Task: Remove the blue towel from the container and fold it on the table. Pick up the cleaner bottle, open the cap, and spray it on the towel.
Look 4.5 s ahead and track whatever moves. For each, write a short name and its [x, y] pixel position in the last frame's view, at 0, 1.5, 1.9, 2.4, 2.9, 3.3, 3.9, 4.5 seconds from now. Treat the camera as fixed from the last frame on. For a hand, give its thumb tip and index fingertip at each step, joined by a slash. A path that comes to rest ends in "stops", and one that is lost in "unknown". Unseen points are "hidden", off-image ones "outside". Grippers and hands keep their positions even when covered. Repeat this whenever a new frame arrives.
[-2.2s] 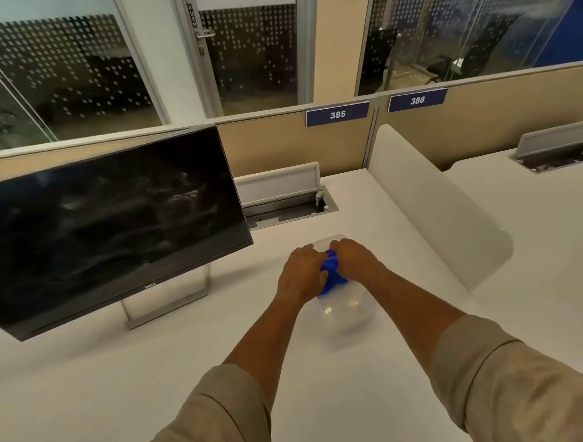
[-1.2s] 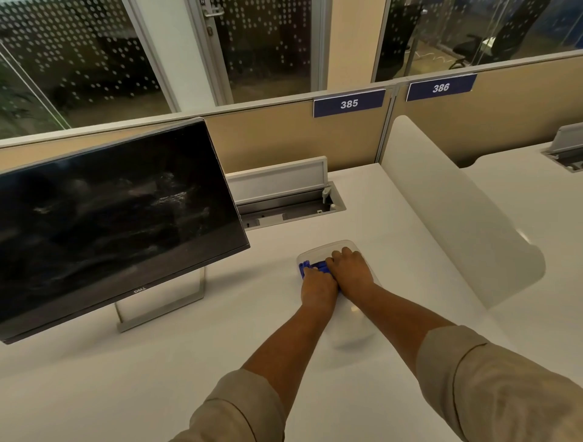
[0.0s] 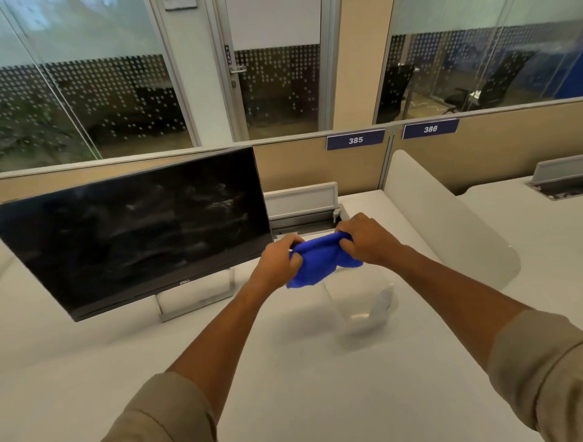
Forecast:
blue towel: [321, 258] [259, 353] stops
small white spray bottle: [383, 303] [383, 303] [383, 303] [383, 303] [383, 303] [388, 299] [378, 286] [331, 269]
left hand: [297, 255]/[305, 247] [258, 374]/[240, 341] [254, 370]/[236, 341] [315, 317]/[308, 296] [383, 293]/[381, 273] [387, 293]/[388, 286] [383, 271]/[379, 272] [328, 260]/[332, 248]
right hand: [344, 240]/[340, 242] [280, 356]/[284, 325] [273, 361]/[278, 328] [320, 318]/[326, 306] [385, 299]/[401, 289] [386, 298]/[394, 291] [372, 282]/[379, 273] [315, 273]/[324, 262]

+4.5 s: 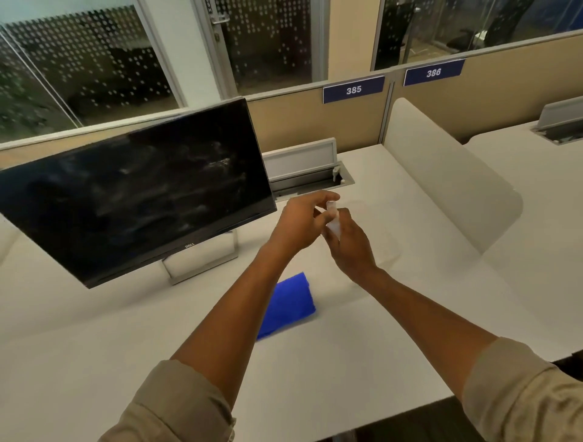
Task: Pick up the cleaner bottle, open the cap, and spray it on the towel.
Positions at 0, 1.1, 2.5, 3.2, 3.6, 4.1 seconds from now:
small white spray bottle: [333, 222] [265, 302] [349, 291] [348, 291] [343, 289] [290, 308]
small clear bottle cap: [332, 205] [243, 298] hidden hidden hidden [328, 306]
left hand: [331, 212]/[334, 200] [251, 295]/[246, 297] [331, 290]/[330, 282] [339, 303]/[331, 286] [318, 296]/[314, 276] [267, 291]/[270, 293]
right hand: [319, 226]/[326, 216] [245, 311]/[252, 302] [337, 298]/[344, 273] [333, 302]/[344, 273] [327, 296]/[333, 268] [271, 313]/[273, 286]

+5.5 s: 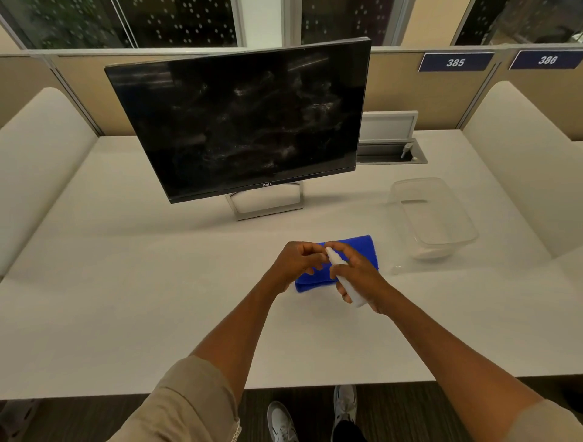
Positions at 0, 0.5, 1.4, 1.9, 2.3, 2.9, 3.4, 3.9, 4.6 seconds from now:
small white spray bottle: [345, 278] [334, 256] hidden hidden hidden hidden [433, 265] [437, 263] [436, 268]
left hand: [322, 256]/[327, 255] [303, 271]/[306, 262] [305, 281]/[307, 266] [306, 280]/[307, 263] [307, 281]/[308, 265] [330, 266]/[332, 267] [409, 289]/[409, 270] [420, 291]/[415, 266] [417, 292]/[412, 269]
right hand: [330, 270]/[327, 246] [337, 261]/[330, 234] [347, 264]/[343, 237] [372, 258]/[366, 229] [339, 274]/[333, 248] [377, 261]/[388, 232] [415, 266]/[427, 258] [421, 263]/[433, 254] [421, 268]/[435, 255]

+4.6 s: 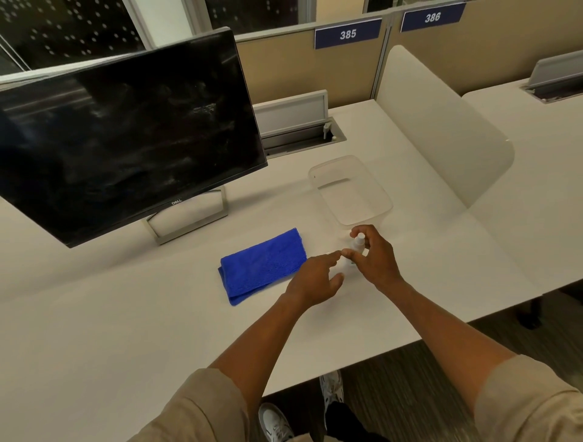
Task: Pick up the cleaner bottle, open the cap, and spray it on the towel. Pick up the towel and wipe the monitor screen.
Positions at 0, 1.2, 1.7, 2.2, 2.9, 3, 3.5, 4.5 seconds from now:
blue towel: [263, 265] [267, 261] [265, 263] [265, 264] [250, 258] [244, 253] [206, 223] [22, 111]
left hand: [343, 274]/[338, 252] [254, 275]/[251, 255] [241, 266]/[225, 252] [240, 268]/[229, 258] [228, 266]/[221, 261] [223, 264]/[218, 261] [186, 236]/[195, 235] outside
right hand: [342, 251]/[354, 235] [288, 261]/[299, 246] [282, 259]/[301, 240] [279, 253]/[291, 251] [259, 237]/[267, 232] [253, 232]/[260, 227] [193, 214]/[207, 183] [7, 119]/[3, 68]

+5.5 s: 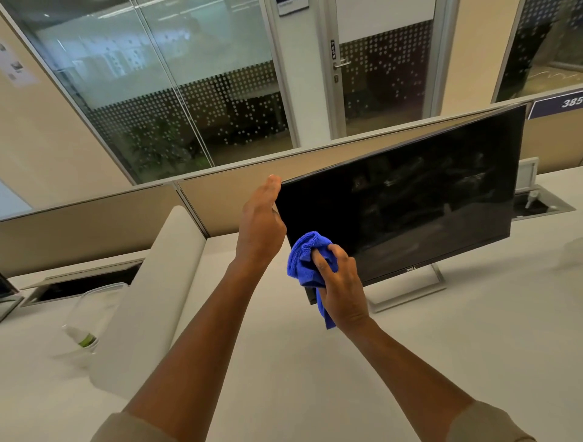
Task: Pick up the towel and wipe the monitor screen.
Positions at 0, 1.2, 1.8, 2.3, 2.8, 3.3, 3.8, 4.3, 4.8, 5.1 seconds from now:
blue towel: [311, 269] [349, 198] [414, 185] [441, 168] [476, 170] [419, 178] [502, 192] [429, 248] [329, 280] [395, 234]
left hand: [269, 205]/[276, 177] [298, 197]/[302, 169] [311, 193]/[315, 166] [309, 196]/[315, 168] [309, 195]/[313, 167] [308, 194]/[312, 165] [312, 194]/[316, 165] [313, 196]/[317, 164] [308, 202]/[314, 165] [309, 199]/[315, 162]
right hand: [317, 277]/[315, 248] [363, 206]/[362, 174] [410, 197]/[419, 163] [447, 176]/[455, 140] [462, 176]/[485, 148] [425, 185]/[430, 152] [496, 194]/[515, 171] [424, 250]/[438, 230] [347, 281]/[333, 260] [410, 237]/[405, 212]

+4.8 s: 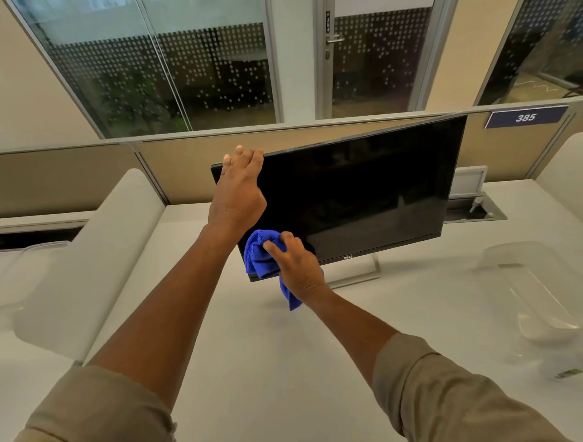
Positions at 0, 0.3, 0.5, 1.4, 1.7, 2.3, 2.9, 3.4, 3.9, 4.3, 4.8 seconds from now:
blue towel: [267, 260] [333, 223] [392, 206] [290, 280] [266, 278] [240, 189] [254, 263] [284, 233] [378, 201] [286, 207] [385, 175]
left hand: [247, 183]/[257, 147] [247, 181]/[258, 144] [248, 181]/[259, 145] [241, 173]/[251, 147] [216, 165]/[220, 154] [185, 150]/[231, 165] [201, 150]/[232, 166] [220, 189]/[227, 150] [245, 188]/[243, 149] [261, 184]/[270, 142] [265, 177]/[279, 141]
right hand: [285, 262]/[273, 241] [347, 228]/[345, 204] [400, 205]/[413, 189] [293, 274]/[301, 265] [269, 281]/[274, 262] [248, 193]/[247, 164] [261, 264]/[254, 242] [299, 232]/[299, 211] [380, 197]/[399, 184] [295, 218]/[293, 187] [390, 180]/[398, 158]

